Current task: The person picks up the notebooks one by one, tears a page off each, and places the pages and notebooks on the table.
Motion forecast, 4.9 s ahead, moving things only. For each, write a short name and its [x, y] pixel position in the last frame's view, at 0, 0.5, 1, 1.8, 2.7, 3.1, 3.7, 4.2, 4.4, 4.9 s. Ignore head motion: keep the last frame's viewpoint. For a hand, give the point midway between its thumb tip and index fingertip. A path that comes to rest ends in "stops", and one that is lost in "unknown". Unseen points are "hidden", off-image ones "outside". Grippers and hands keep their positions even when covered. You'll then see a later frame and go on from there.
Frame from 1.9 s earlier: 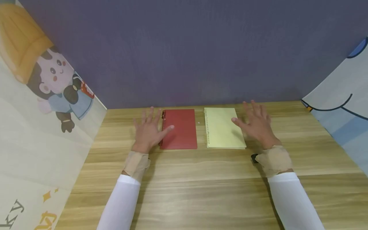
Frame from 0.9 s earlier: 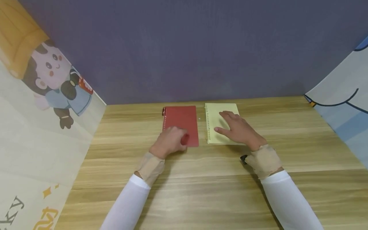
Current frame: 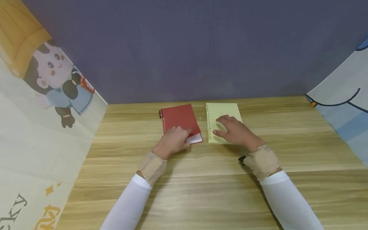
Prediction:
red spiral notebook: [181, 125] [180, 124] [176, 126] [168, 129] stops
white lined notebook page: [195, 138] [195, 138] [195, 138] [195, 138] [195, 138] [195, 138] [183, 123] [182, 122] stops
left hand: [189, 140] [187, 126] [152, 104] [151, 126] [173, 130] [173, 129] [174, 126] [174, 126] [174, 127] [169, 121]
right hand: [217, 127] [198, 142] [199, 146] [199, 148] [198, 131] [197, 111] [194, 108] [194, 108] [193, 111] [193, 124]

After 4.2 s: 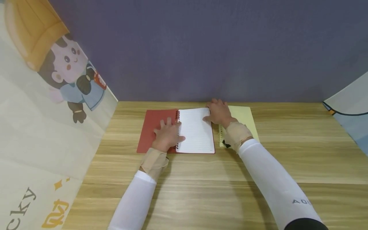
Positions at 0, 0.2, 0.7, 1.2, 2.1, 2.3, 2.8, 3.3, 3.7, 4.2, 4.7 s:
white lined notebook page: [195, 130] [194, 131] [194, 130] [192, 131] [191, 131] [190, 132] [190, 132] [189, 132] [186, 132] [188, 129] [189, 128]
left hand: [184, 130] [184, 131] [179, 125] [175, 124] stops
right hand: [206, 114] [205, 117] [204, 131] [203, 128] [202, 129] [202, 128] [201, 130] [201, 131] stops

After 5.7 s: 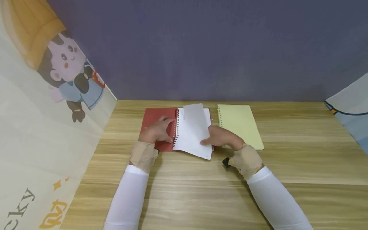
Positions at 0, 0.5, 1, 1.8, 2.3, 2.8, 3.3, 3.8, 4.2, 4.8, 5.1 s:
red spiral notebook: [175, 130] [175, 130] [175, 130] [175, 129] [175, 129] [176, 128] [175, 116] [176, 127] stops
white lined notebook page: [194, 132] [193, 133] [194, 133] [195, 133] [198, 133] [200, 132] [187, 131] [189, 170] [188, 173] [186, 179] [186, 179]
right hand: [204, 142] [209, 146] [206, 144] [205, 141] [207, 142] [207, 136] [203, 132] [186, 176] unknown

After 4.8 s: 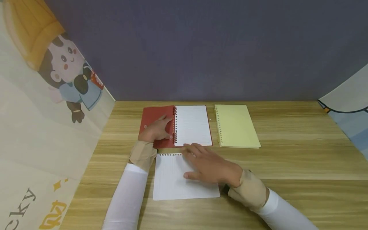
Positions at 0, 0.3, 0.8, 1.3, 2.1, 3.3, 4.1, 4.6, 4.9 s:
red spiral notebook: [175, 127] [175, 127] [175, 127] [175, 126] [177, 123] [193, 123] stops
left hand: [173, 127] [173, 131] [177, 135] [176, 137] [150, 117] [187, 132] [186, 136] [184, 136] [191, 135]
right hand: [184, 164] [201, 143] [204, 143] unknown

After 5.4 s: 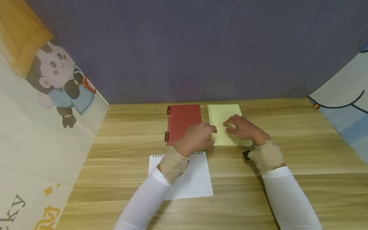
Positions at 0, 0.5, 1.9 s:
right hand: [227, 127] [227, 127] [244, 113]

